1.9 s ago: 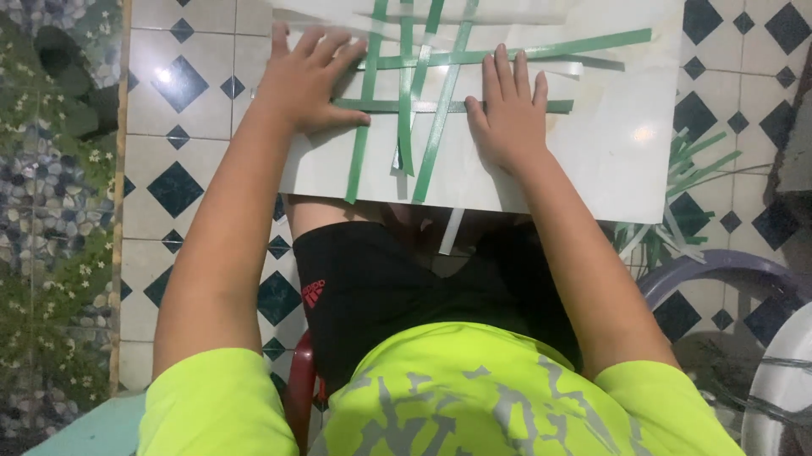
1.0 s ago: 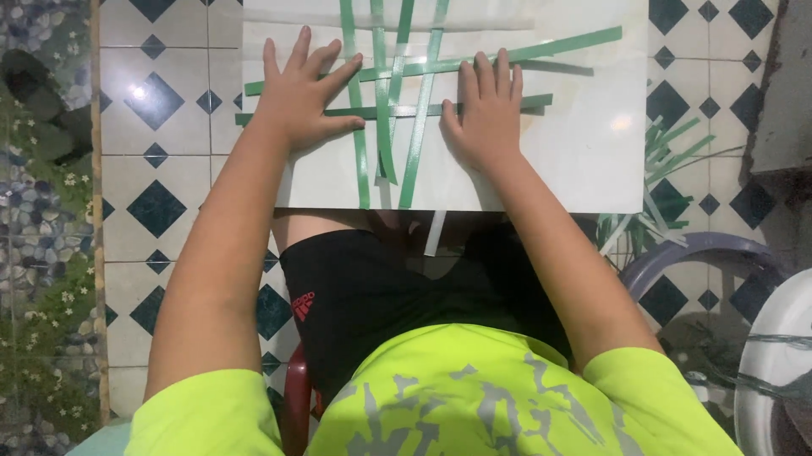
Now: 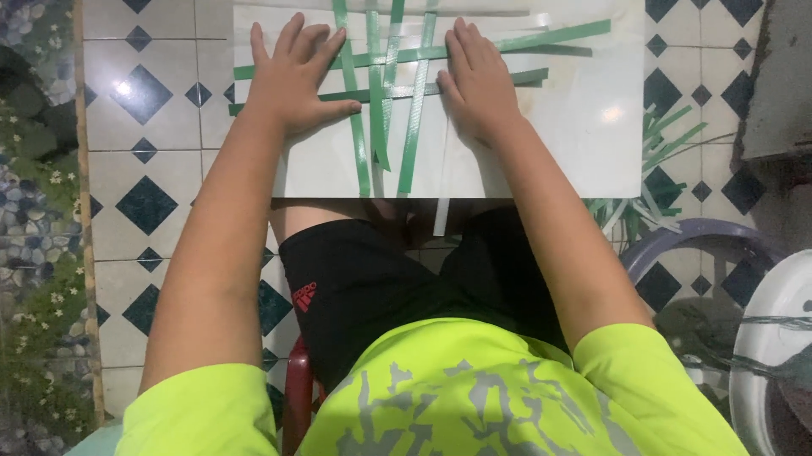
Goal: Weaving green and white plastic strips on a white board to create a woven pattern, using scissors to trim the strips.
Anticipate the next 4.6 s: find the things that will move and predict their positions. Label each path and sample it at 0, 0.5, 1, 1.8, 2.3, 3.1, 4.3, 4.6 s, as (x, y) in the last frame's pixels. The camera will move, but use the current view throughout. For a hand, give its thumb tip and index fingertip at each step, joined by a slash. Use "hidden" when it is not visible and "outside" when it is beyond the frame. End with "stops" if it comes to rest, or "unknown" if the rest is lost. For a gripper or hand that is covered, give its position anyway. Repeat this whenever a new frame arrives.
white plastic strip: (449, 122) (453, 123) (454, 123) (443, 122) (445, 122) (449, 120) (548, 104) (588, 98)
left hand: (361, 105)/(343, 30) (363, 104)/(342, 30) (363, 105)/(348, 34) (357, 103)/(376, 80) stops
right hand: (444, 71)/(451, 31) (459, 78)/(459, 23) (444, 92)/(442, 77) (413, 140)/(415, 107) (417, 142)/(416, 107) (419, 141)/(417, 113) (555, 107)/(549, 91) (600, 98)/(586, 78)

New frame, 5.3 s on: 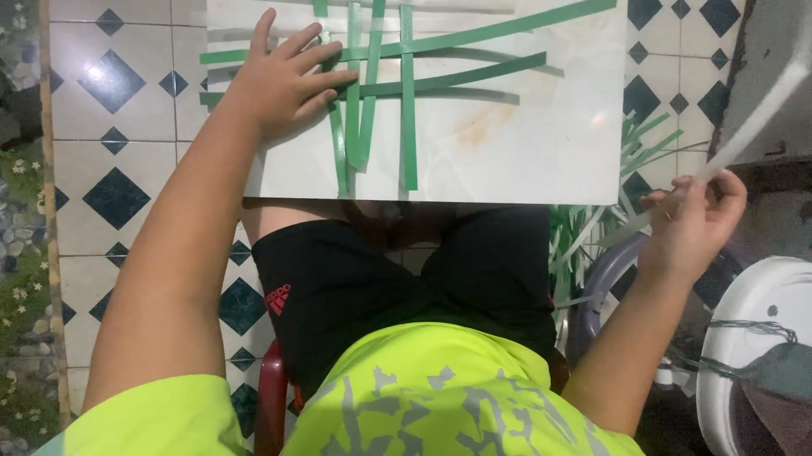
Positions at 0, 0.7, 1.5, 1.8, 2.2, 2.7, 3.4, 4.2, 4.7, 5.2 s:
white plastic strip: (714, 165) (546, 129) (575, 124) (644, 148) (629, 191) (539, 174) (483, 138) (469, 131) (470, 126) (479, 100)
left hand: (333, 93)/(356, 75) (331, 91)/(345, 62) (328, 94)/(344, 67) (327, 92)/(344, 66) (327, 93)/(343, 66) (328, 98)/(345, 66) (323, 99)/(344, 72) stops
right hand: (698, 184)/(717, 176) (557, 175)/(551, 170) (579, 181)/(569, 174) (655, 197)/(650, 199) (643, 227)/(631, 234) (535, 182)/(551, 151) (494, 100)/(486, 90) (508, 47)/(485, 63) (507, 37)/(485, 64) (490, 55)/(479, 42)

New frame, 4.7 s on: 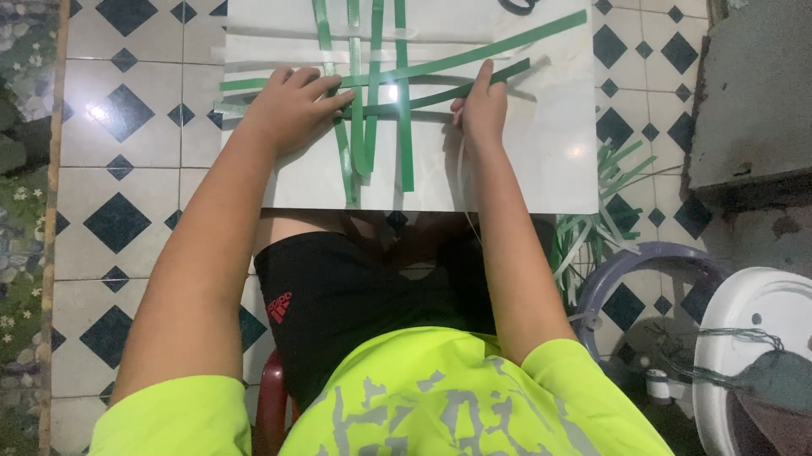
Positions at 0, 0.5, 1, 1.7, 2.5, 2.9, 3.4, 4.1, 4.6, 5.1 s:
white plastic strip: (463, 139) (471, 117) (467, 128) (461, 127) (457, 114) (449, 110) (449, 117) (457, 121) (455, 123) (461, 125)
left hand: (334, 114)/(350, 95) (335, 112)/(348, 96) (331, 113)/(350, 95) (454, 40)/(449, 42) (449, 35)/(466, 29) (456, 42)/(479, 44) (464, 69)/(472, 42) (458, 57)/(466, 33) (468, 41)/(462, 22) (455, 33)/(455, 4)
right hand: (493, 62)/(474, 87) (479, 77)/(468, 68) (481, 97)/(473, 91) (488, 89)/(476, 92) (475, 74)/(467, 82) (465, 61)/(473, 75) (494, 92)/(493, 84) (468, 92)/(478, 64) (462, 96)/(462, 70) (466, 143)/(470, 148)

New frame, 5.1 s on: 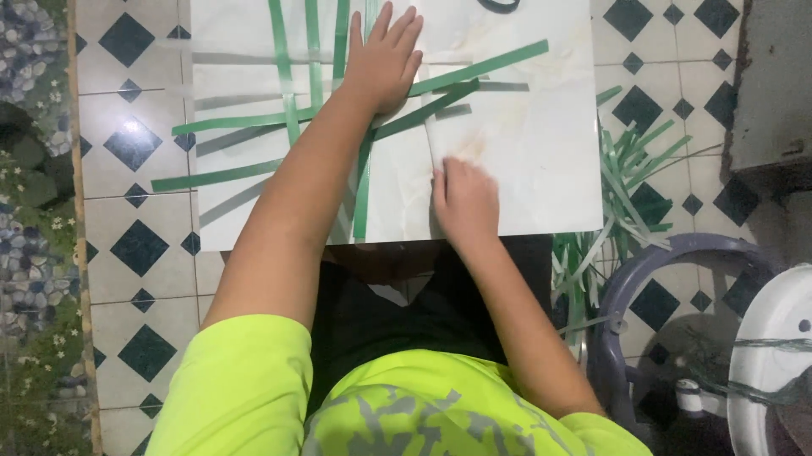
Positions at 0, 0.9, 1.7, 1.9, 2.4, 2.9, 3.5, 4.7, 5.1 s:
white plastic strip: (434, 149) (396, 143) (406, 146) (406, 146) (402, 163) (402, 164) (408, 164) (416, 162) (409, 163)
woven lattice of green and white strips: (335, 124) hidden (348, 125) (350, 128) (347, 139) (347, 135) stops
right hand: (439, 170)/(446, 173) (405, 131)/(409, 136) (422, 108)/(420, 101) (395, 105)/(397, 61) (372, 147)/(369, 96) (372, 149)/(370, 95) (415, 109)/(411, 98) (409, 107)/(407, 84) (392, 113)/(403, 84)

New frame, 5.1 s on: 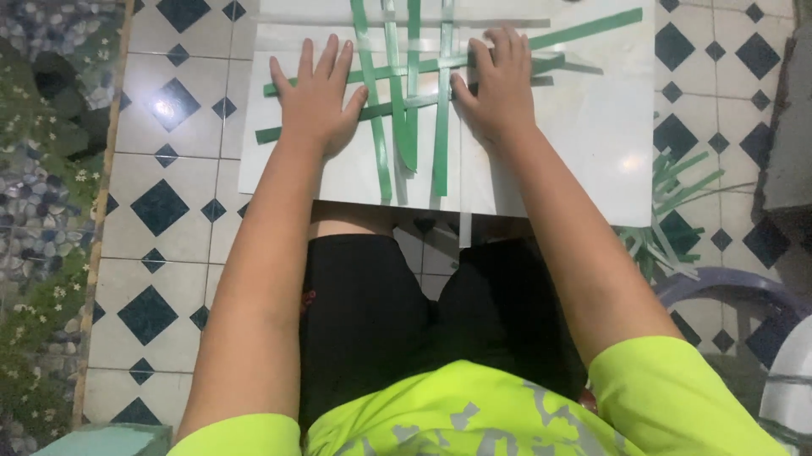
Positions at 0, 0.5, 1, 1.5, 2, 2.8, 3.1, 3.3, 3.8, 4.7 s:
white plastic strip: (464, 129) (464, 129) (467, 133) (467, 135) (472, 137) (472, 139) (473, 140) (473, 140) (476, 144) (468, 135)
left hand: (365, 84)/(351, 41) (358, 76)/(347, 40) (364, 71)/(354, 42) (402, 81)/(373, 50) (402, 99)/(391, 41) (406, 110)/(393, 43) stops
right hand: (456, 74)/(471, 46) (456, 74)/(458, 40) (455, 71)/(455, 38) (424, 80)/(452, 43) (414, 111)/(449, 42) (421, 125)/(445, 43) (448, 95)/(445, 58) (449, 122)/(451, 55) (439, 132)/(445, 59) (460, 119)/(459, 54)

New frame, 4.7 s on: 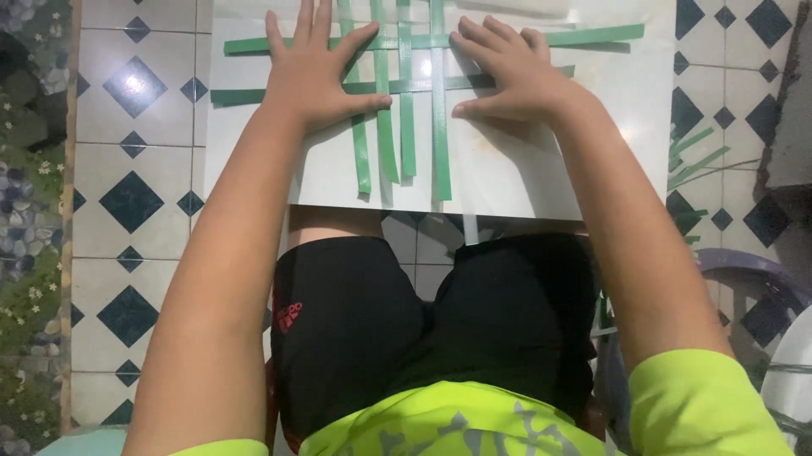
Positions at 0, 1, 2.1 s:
white plastic strip: (463, 129) (459, 118) (463, 113)
left hand: (394, 102)/(376, 24) (396, 103)/(379, 24) (360, 94)/outside
right hand: (454, 112)/(451, 34) (451, 92)/(459, 17) (456, 102)/(461, 19)

